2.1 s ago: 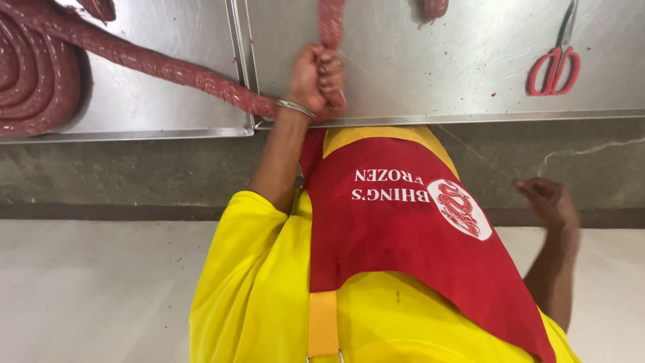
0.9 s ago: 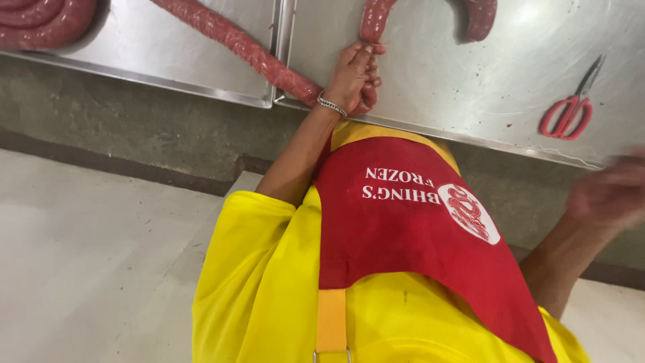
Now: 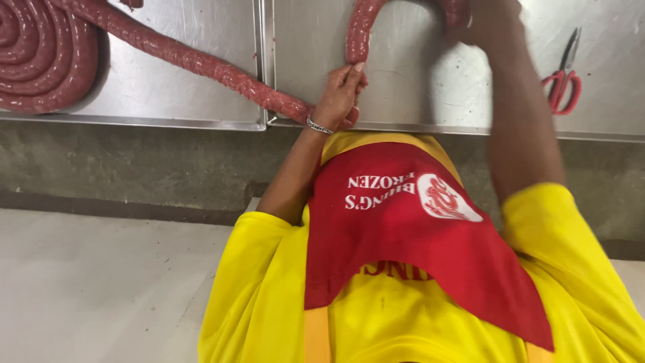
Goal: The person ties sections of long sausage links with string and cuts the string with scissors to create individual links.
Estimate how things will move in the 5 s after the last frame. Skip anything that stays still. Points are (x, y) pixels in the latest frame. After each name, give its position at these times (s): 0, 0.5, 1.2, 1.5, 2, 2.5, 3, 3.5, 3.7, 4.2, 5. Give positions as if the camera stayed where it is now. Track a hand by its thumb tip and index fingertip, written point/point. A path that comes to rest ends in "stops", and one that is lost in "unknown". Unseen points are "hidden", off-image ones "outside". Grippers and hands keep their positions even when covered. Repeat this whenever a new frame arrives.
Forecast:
long raw sausage: (294, 109) (304, 108) (277, 107) (285, 104) (293, 90) (286, 91) (271, 102) (252, 102) (261, 97) (280, 93) (292, 85)
red-handled scissors: (564, 76) (564, 76) (564, 76) (564, 76) (564, 76) (564, 76) (564, 76) (564, 76) (564, 76) (521, 61) (452, 62)
thin white string: hidden hidden (527, 187) (473, 115) (507, 123) (559, 136) (478, 163) (539, 173) (538, 156) (373, 115) hidden
left hand: (360, 67)/(363, 87) (370, 44)/(382, 67) (337, 64)/(342, 63) (355, 76)/(364, 70) (345, 54)/(353, 58) (358, 51)/(360, 54) (337, 42)/(336, 33) (353, 75)/(357, 68) (321, 51)/(330, 52) (324, 63)/(335, 65) (340, 64)/(344, 55)
right hand: (449, 40)/(460, 18) (409, 137)/(366, 125) (532, 186)/(532, 183) (588, 108)/(589, 100) (388, 55)/outside (596, 134)/(597, 128) (520, 178)/(524, 186) (570, 181)/(580, 181) (572, 146)/(599, 135) (511, 93)/(523, 87) (449, 86)/(470, 80)

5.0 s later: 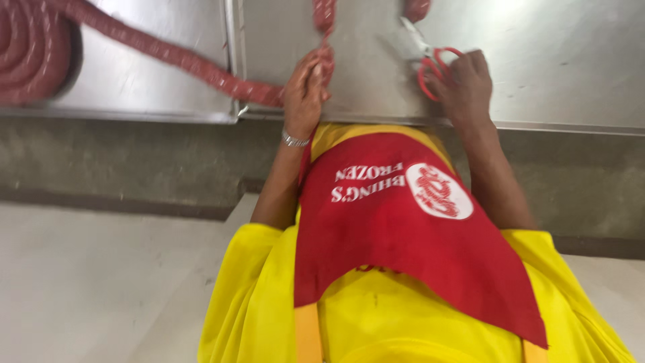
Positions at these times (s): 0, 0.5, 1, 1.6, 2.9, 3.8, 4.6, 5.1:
long raw sausage: (267, 95) (296, 99) (296, 99) (296, 99) (287, 101) (291, 107) (348, 96) (385, 102)
red-handled scissors: (430, 58) (582, 53) stops
thin white string: hidden hidden (393, 55) (385, 93) (580, 5) hidden hidden hidden
left hand: (318, 69)/(321, 59) (409, 81)/(425, 77) (378, 74)/(389, 77) (362, 85)/(367, 72) (295, 107)/(280, 98) (288, 121)/(277, 99) (298, 138)/(275, 113) (355, 122)/(343, 97)
right hand: (432, 83)/(452, 75) (432, 91)/(409, 66) (411, 60)/(403, 32) (436, 78)/(430, 81) outside (307, 131)/(287, 90) (368, 87)/(374, 83) (432, 93)/(441, 68)

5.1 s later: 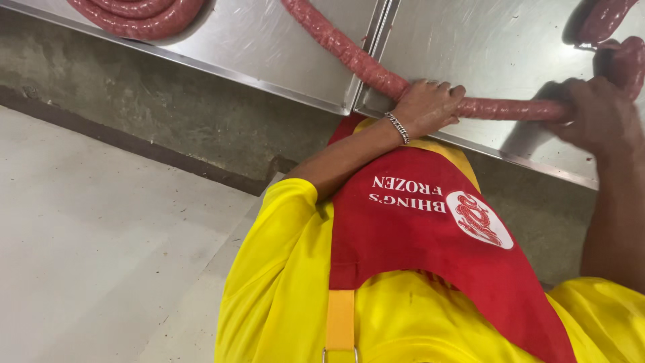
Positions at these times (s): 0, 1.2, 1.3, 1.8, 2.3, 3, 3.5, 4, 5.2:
long raw sausage: (534, 110) (575, 121) (569, 120) (549, 118) (583, 144) (575, 126) (630, 137) (643, 122) (476, 52)
left hand: (459, 123)/(456, 94) (446, 131)/(427, 103) (446, 129)/(429, 105) (444, 123)/(439, 103) (463, 141)/(452, 107) (447, 126)/(436, 115) (464, 129)/(472, 86) (516, 131)/(525, 110) (429, 64)/(452, 73)
right hand: (549, 117)/(570, 94) (482, 104)/(500, 110) (486, 114)/(504, 101) (447, 108)/(459, 107) (512, 121)/(528, 137) (440, 118)/(459, 114) unknown

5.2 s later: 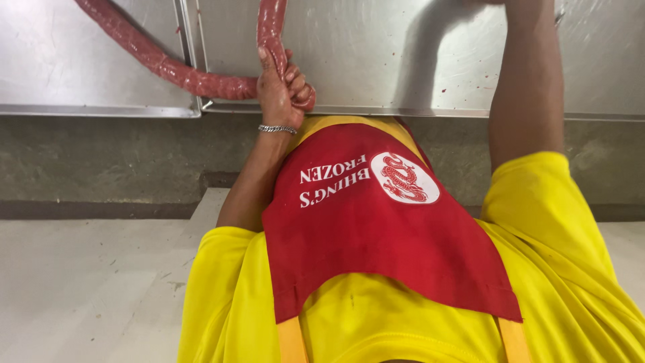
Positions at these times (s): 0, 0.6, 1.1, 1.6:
left hand: (259, 50)/(291, 55) (271, 38)/(298, 52) (279, 33)/(290, 50) (266, 15)/(285, 41)

